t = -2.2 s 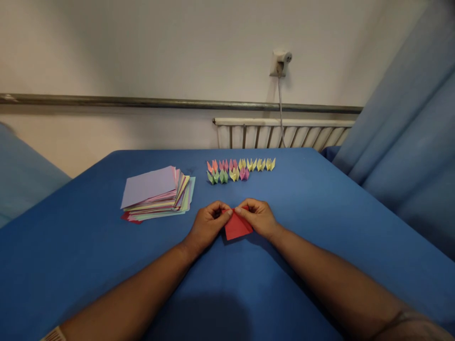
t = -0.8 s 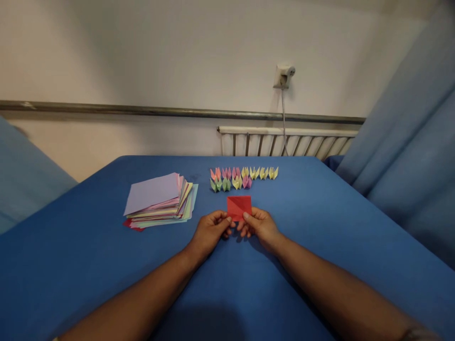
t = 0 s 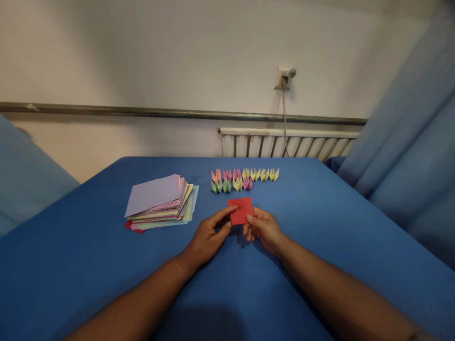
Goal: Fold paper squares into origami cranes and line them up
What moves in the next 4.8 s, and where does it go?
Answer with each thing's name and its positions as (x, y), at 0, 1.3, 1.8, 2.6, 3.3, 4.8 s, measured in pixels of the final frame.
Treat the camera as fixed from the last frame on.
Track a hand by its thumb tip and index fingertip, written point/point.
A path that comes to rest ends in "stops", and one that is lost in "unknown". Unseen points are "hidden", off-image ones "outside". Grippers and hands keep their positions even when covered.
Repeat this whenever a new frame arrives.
red origami paper: (240, 210) (234, 211) (233, 213) (235, 215) (232, 214) (238, 213)
left hand: (233, 224)/(236, 207) (231, 215)/(226, 215) (231, 215)/(222, 204) (235, 219)/(232, 217) (229, 217)/(226, 217) (233, 220)/(238, 213)
right hand: (247, 215)/(244, 219) (243, 219)/(246, 220) (243, 218)/(248, 210) (237, 221)/(235, 221) (233, 236)/(229, 226) (249, 209)/(245, 201)

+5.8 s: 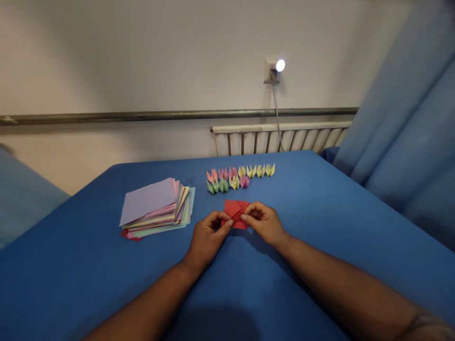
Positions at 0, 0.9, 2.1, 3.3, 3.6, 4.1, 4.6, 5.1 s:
red origami paper: (236, 214) (236, 229) (242, 227) (242, 223) stops
left hand: (233, 222)/(230, 222) (232, 221)/(227, 212) (236, 234)/(239, 234) (240, 234)/(241, 236) (238, 231)/(236, 235) (238, 237)/(244, 234) (242, 241)/(246, 230) (242, 244)/(246, 230)
right hand: (241, 216)/(246, 216) (236, 226)/(241, 228) (249, 227)/(246, 226) (248, 230)/(250, 233) (249, 228)/(251, 231) (257, 238)/(245, 233) (252, 239)/(243, 231) (252, 238)/(245, 232)

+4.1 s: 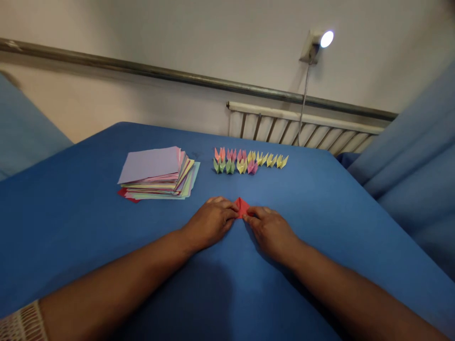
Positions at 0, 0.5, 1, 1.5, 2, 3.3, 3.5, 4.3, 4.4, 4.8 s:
red origami paper: (242, 208) (242, 207) (241, 207) (241, 208) (239, 208) (242, 210) (247, 217) (246, 212) (245, 214) (242, 212)
left hand: (235, 220)/(241, 220) (237, 226)/(244, 216) (237, 228)/(243, 216) (237, 229)/(243, 218) (236, 215)/(231, 204) (230, 218)/(236, 220) (232, 219)/(236, 224) (239, 210)/(241, 212) (240, 211)/(241, 212) (243, 218)/(240, 207)
right hand: (253, 226)/(242, 219) (249, 226)/(241, 216) (249, 225)/(242, 218) (251, 224)/(244, 220) (249, 223)/(244, 220) (254, 209)/(256, 197) (254, 207)/(256, 195) (255, 207)/(253, 211) (255, 207)/(253, 211) (252, 211)/(251, 212)

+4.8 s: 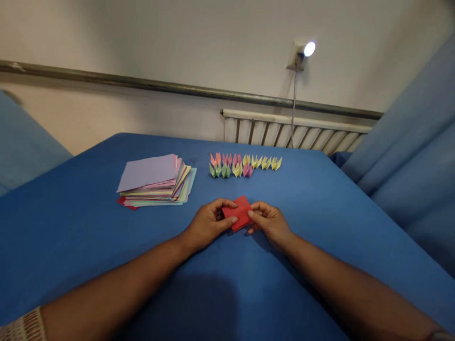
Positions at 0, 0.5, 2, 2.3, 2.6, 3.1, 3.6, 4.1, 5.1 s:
red origami paper: (238, 214) (237, 208) (245, 218) (244, 217) (241, 220) (239, 219) (239, 224) (241, 221) (239, 217)
left hand: (238, 219)/(236, 209) (235, 214)/(231, 200) (245, 229)/(240, 215) (247, 234)/(241, 211) (242, 223)/(239, 212) (233, 212)/(231, 211) (230, 215)/(230, 215) (234, 214)/(234, 214) (236, 215)/(232, 212)
right hand: (247, 212)/(247, 213) (246, 217)/(244, 210) (243, 219)/(246, 220) (241, 222)/(247, 222) (244, 220)/(245, 222) (248, 219)/(245, 197) (248, 220)/(240, 209) (251, 215)/(243, 213) (246, 231)/(244, 217)

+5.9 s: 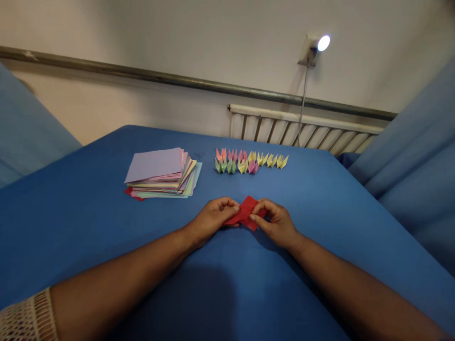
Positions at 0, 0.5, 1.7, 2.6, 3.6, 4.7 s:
red origami paper: (245, 213) (250, 207) (250, 206) (246, 215) (237, 208) (237, 222)
left hand: (244, 209)/(240, 211) (244, 217)/(242, 217) (244, 214)/(239, 199) (248, 218)/(243, 212) (241, 212)/(239, 205) (246, 216)/(239, 211)
right hand: (252, 217)/(254, 217) (256, 208)/(257, 201) (257, 207)/(262, 188) (255, 205)/(258, 212) (249, 209)/(252, 212) (249, 211)/(252, 216)

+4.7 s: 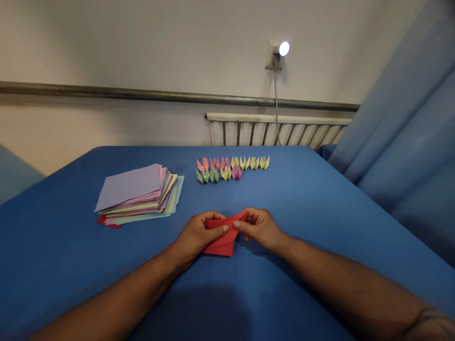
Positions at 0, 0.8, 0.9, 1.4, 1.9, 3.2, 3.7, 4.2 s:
red origami paper: (223, 235) (222, 236) (223, 239) (229, 236) (231, 237) stops
left hand: (232, 227)/(226, 223) (231, 229)/(225, 222) (230, 233)/(227, 221) (236, 247)/(232, 236) (230, 237)/(228, 240) (231, 235)/(227, 240) (235, 232)/(230, 236) (235, 232)/(229, 237)
right hand: (233, 222)/(239, 226) (242, 208)/(243, 217) (237, 218)/(242, 223) (246, 211)/(245, 213) (260, 231)/(245, 232) (257, 260)/(241, 237) stops

